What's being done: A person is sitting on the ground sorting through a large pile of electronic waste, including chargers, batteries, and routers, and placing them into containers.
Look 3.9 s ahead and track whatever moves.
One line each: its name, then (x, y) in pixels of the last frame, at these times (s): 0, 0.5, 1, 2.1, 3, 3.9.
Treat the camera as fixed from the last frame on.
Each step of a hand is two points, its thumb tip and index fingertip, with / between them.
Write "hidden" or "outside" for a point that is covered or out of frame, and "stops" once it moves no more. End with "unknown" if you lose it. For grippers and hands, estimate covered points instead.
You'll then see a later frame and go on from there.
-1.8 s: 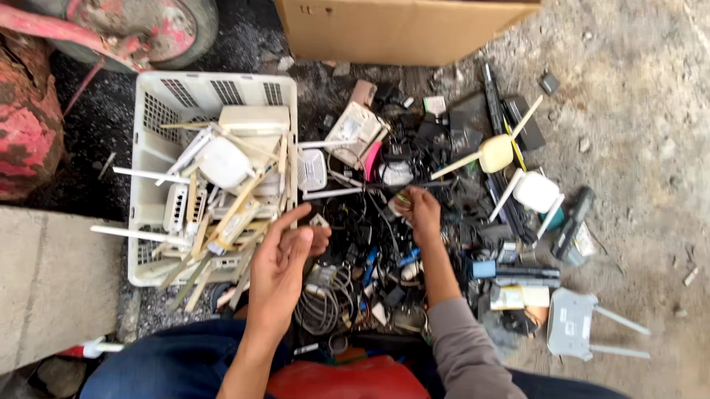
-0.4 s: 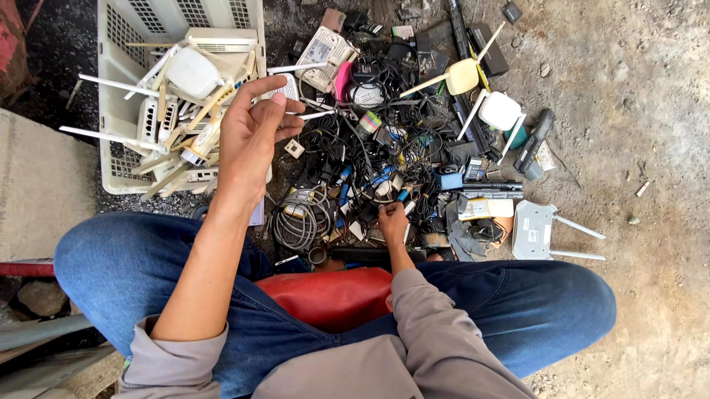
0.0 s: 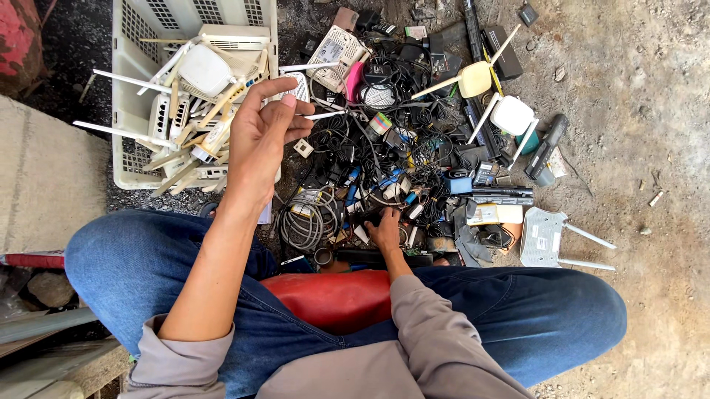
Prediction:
black power adapter with cable: (375, 216) (366, 168) (302, 87) (292, 88) (360, 76) (296, 46)
left hand: (290, 98)/(294, 85) (294, 99)/(299, 85) (323, 115)/(307, 84) (302, 111)/(294, 41) (346, 90)/(374, 67) (306, 90)/(303, 34)
right hand: (367, 221)/(382, 213) (375, 164)/(371, 171) (383, 78)/(338, 68) (404, 158)/(388, 156) (467, 72)/(423, 71) (451, 60)/(440, 70)

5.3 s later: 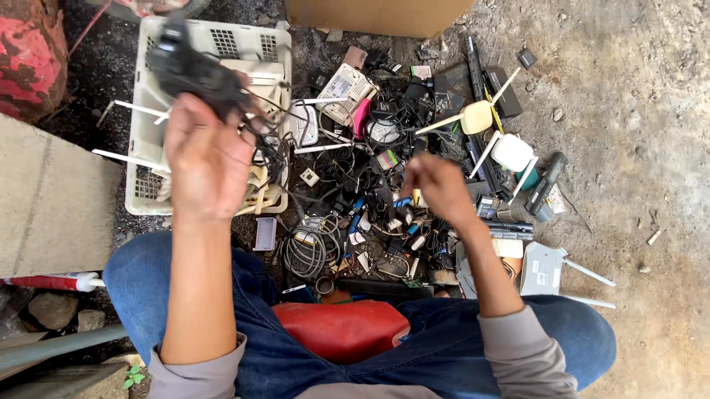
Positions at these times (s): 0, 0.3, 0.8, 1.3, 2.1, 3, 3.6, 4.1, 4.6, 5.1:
black power adapter with cable: (194, 73) (342, 123) (362, 126) (280, 97) (351, 131) (356, 141) (333, 152) stops
black two-pin power adapter with cable: hidden hidden (393, 229) (355, 180) (424, 153) (412, 154) (381, 184) (382, 188) stops
left hand: (200, 101)/(208, 78) (334, 133)/(344, 116) (346, 134)/(380, 142) (261, 103)/(299, 105) (355, 142)/(356, 135) (353, 146)/(374, 147) (301, 147)/(356, 158) (297, 151)/(354, 161) (302, 150)/(358, 160) (303, 149)/(357, 160)
right hand: (415, 164)/(407, 184) (450, 125)/(425, 140) (459, 103)/(437, 114) (369, 192)/(376, 165) (452, 137)/(439, 123) (424, 164)/(423, 141) (398, 192)/(404, 163) stops

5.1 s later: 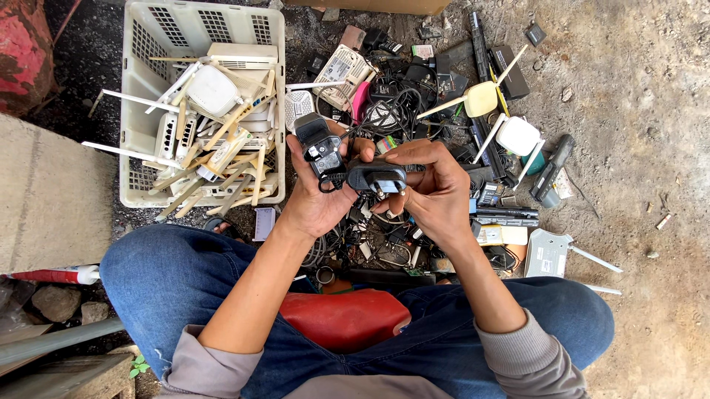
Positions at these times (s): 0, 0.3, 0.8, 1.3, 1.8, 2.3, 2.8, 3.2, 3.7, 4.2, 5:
black power adapter with cable: (319, 146) (324, 147) (337, 159) (334, 155) (333, 154) (335, 154) (350, 157) (336, 144) (347, 145) (307, 132) (276, 137)
black two-pin power adapter with cable: (377, 177) (378, 176) (380, 182) (378, 181) (377, 180) (378, 180) (390, 165) (365, 141) (378, 151) (354, 125) (302, 129)
left hand: (285, 139)/(345, 150) (291, 134)/(347, 150) (310, 134)/(360, 152) (312, 133)/(357, 154) (313, 132)/(357, 158) (312, 130)/(368, 151) (335, 133)/(379, 146) (322, 126)/(370, 132) (331, 121)/(378, 151) (284, 116)/(341, 130) (12, 220)/outside
right hand: (394, 185)/(397, 154) (400, 181)/(400, 153) (400, 186)/(401, 157) (399, 183)/(402, 157) (400, 184)/(400, 158) (398, 186)/(400, 155) (404, 175)/(406, 144) (391, 162)/(387, 149) (391, 155)/(396, 159) (487, 127)/(487, 103) (444, 179)/(449, 175)

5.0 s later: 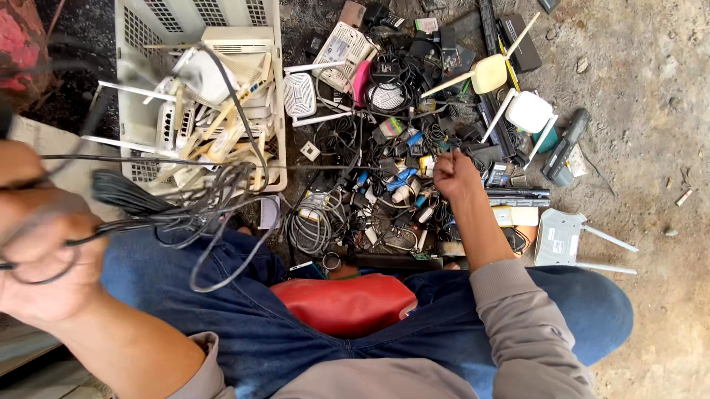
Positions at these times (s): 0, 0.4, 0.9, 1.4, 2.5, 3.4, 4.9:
black power adapter with cable: (259, 117) (249, 120) (322, 158) (331, 179) (312, 146) (309, 138) (307, 140)
black two-pin power adapter with cable: (286, 107) (268, 111) (337, 152) (361, 163) (375, 132) (362, 142) (363, 137)
left hand: outside (219, 86)/(264, 110) (324, 129)/(346, 149) (352, 202)/(348, 174) (322, 130)/(319, 132) (311, 116)/(314, 120) (295, 122)/(313, 117)
right hand: (447, 157)/(453, 153) (439, 128)/(425, 120) (335, 214)/(325, 217) (405, 142)/(375, 157) (400, 129)/(386, 133) (382, 145)/(362, 137) (382, 142)/(368, 138)

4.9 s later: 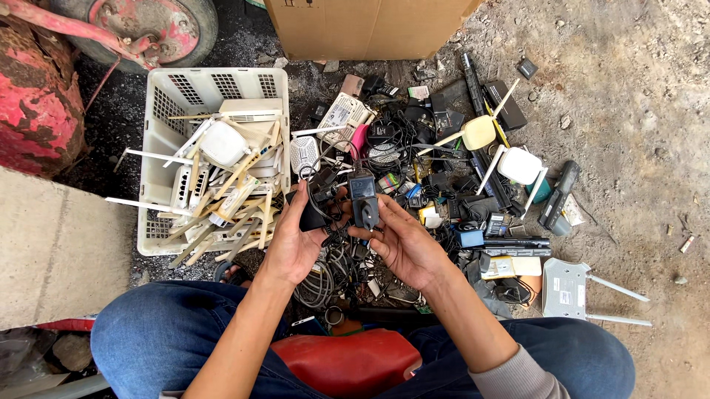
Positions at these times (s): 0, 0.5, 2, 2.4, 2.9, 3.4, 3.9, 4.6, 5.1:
black power adapter with cable: (313, 203) (313, 203) (350, 208) (379, 209) (383, 203) (387, 192) (404, 156) outside hidden
black two-pin power adapter with cable: (364, 199) (363, 200) (376, 216) (401, 200) (407, 194) (415, 183) (421, 135) outside hidden
left hand: (303, 187)/(318, 183) (303, 189)/(315, 182) (323, 200)/(355, 195) (361, 182)/(378, 182) (365, 197)/(373, 185) (349, 194)/(366, 202) (337, 196)/(356, 169) (298, 171)/(311, 160) unknown
right hand: (381, 204)/(368, 200) (380, 204)/(367, 199) (376, 217)/(367, 203) (418, 195)/(376, 190) (419, 187)/(375, 197) (423, 172)/(391, 192) (404, 133)/(413, 137) outside outside

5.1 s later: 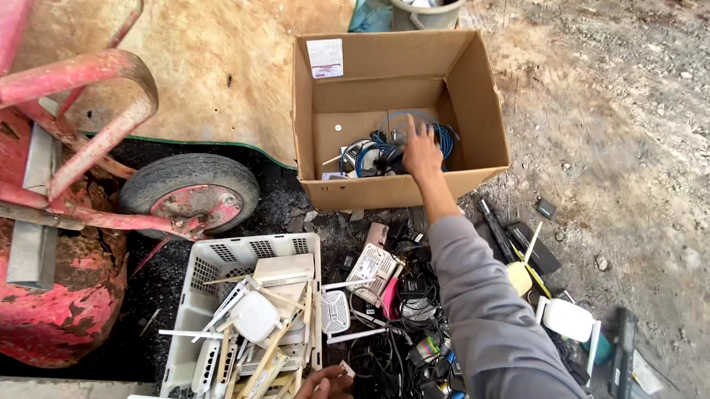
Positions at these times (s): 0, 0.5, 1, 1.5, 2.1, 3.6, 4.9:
small square black charger: hidden hidden hidden hidden (433, 376) (446, 384) outside
right hand: (402, 150)/(408, 116) (454, 370)/(453, 351) outside outside (431, 382)/(441, 374) (442, 390)/(452, 391) outside

